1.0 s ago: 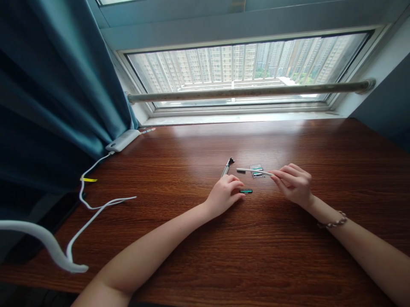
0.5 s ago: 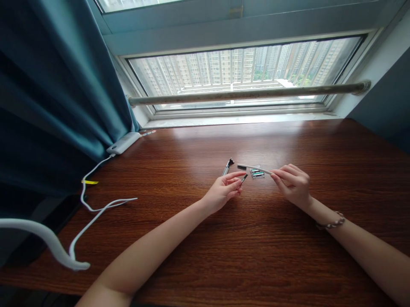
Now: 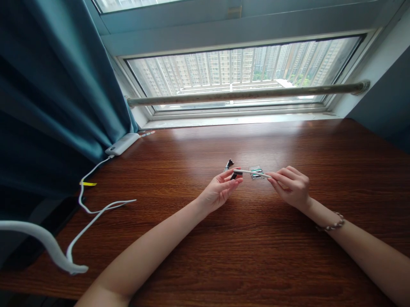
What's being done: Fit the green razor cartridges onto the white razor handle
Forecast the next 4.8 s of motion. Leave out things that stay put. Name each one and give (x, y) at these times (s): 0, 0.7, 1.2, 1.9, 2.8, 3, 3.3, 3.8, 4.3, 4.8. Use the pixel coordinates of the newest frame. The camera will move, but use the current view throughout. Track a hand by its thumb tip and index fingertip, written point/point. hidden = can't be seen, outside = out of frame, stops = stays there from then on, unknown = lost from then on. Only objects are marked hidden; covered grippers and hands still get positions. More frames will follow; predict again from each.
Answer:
left hand: (235, 182)/(238, 169) (233, 178)/(241, 171) (233, 179)/(236, 169) (239, 184)/(234, 169) (239, 183)/(238, 174) (239, 185)/(239, 178) (237, 181)/(238, 175) (237, 183)/(235, 168) stops

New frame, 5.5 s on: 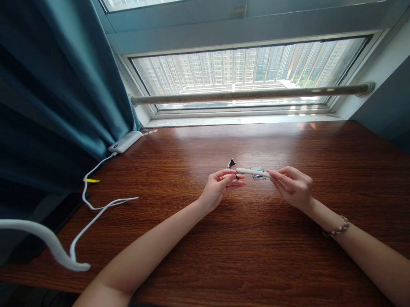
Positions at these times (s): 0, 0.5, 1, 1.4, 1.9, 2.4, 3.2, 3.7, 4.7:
white toothbrush: (261, 173) (261, 174) (261, 175) (273, 165) (280, 165) (291, 166) stops
green razor cartridge: (237, 176) (237, 175) (236, 175) (240, 179) (246, 184) (250, 190) (263, 160) (264, 161) (267, 172)
green razor cartridge: hidden hidden hidden (260, 176) (260, 176) (260, 176) (260, 176) (260, 176) (267, 181)
clear plastic cartridge case: (258, 173) (258, 173) (258, 173) (258, 173) (258, 173) (258, 173) (258, 173) (258, 174) (266, 177)
left hand: (234, 177)/(237, 174) (238, 182)/(237, 174) (237, 182)/(237, 169) (242, 189)/(241, 173) (247, 193)/(246, 178) (250, 198)/(250, 182) (257, 186)/(252, 170) (261, 181)/(254, 168) (268, 187)/(264, 169)
right hand: (274, 180)/(268, 171) (274, 181)/(269, 172) (273, 182)/(267, 174) (281, 167)/(278, 164) (284, 165)/(282, 165) (257, 187)/(253, 188) (265, 161)/(262, 159) (268, 160)/(264, 161) (269, 170)/(266, 170)

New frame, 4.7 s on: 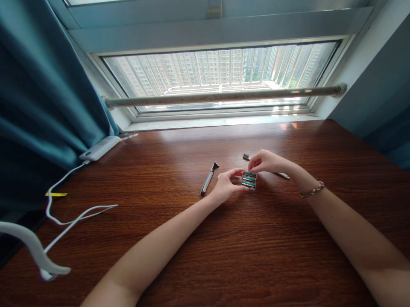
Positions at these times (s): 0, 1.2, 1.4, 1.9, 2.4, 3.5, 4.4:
white toothbrush: (272, 170) (272, 170) (272, 170) (272, 170) (272, 170) (272, 170) (249, 172)
green razor cartridge: (250, 175) (240, 166) (240, 166) (240, 168) (244, 170) (248, 167) (248, 167)
green razor cartridge: (249, 184) (242, 175) (242, 175) (243, 178) (254, 158) (230, 174) (221, 183)
clear plastic cartridge case: (249, 180) (242, 171) (241, 171) (242, 173) (246, 175) (248, 172) (248, 172)
left hand: (251, 190)/(247, 171) (244, 181)/(236, 165) (244, 180)/(236, 165) (246, 182)/(237, 167) (249, 185)/(242, 169) (233, 182)/(231, 168) (226, 193)/(225, 177)
right hand: (252, 172)/(250, 172) (246, 171)/(244, 171) (246, 172)/(244, 173) (246, 175)/(246, 176) (253, 157)/(255, 158) (232, 176)/(231, 177) (261, 175)/(260, 182)

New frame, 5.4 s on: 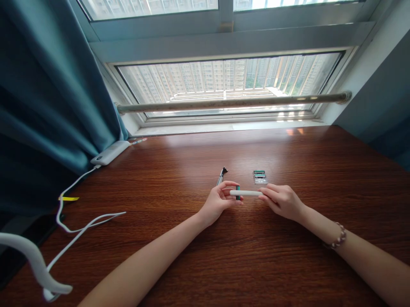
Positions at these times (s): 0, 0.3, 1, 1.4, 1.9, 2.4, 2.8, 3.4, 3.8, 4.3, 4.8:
white toothbrush: (256, 194) (262, 188) (255, 194) (258, 190) (258, 196) (260, 191) (259, 196) (259, 192) (259, 188) (258, 192) (259, 185)
right hand: (263, 198)/(258, 195) (268, 192)/(263, 190) (262, 198)/(256, 194) (263, 196)/(259, 190) (265, 200)/(261, 194) (265, 195)/(263, 190) (265, 199)/(262, 194) (265, 197)/(260, 192) (265, 194)/(261, 189) (264, 196)/(260, 190) (265, 191)/(263, 187)

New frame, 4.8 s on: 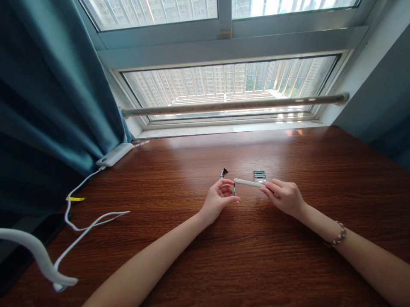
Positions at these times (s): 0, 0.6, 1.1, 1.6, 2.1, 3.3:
white toothbrush: (259, 185) (258, 194) (258, 193) (261, 187) (260, 190) (258, 190)
left hand: (240, 199)/(233, 186) (240, 201)/(234, 186) (239, 198)/(238, 186) (239, 194)/(239, 190) (240, 194)/(242, 191) (240, 197)/(235, 181)

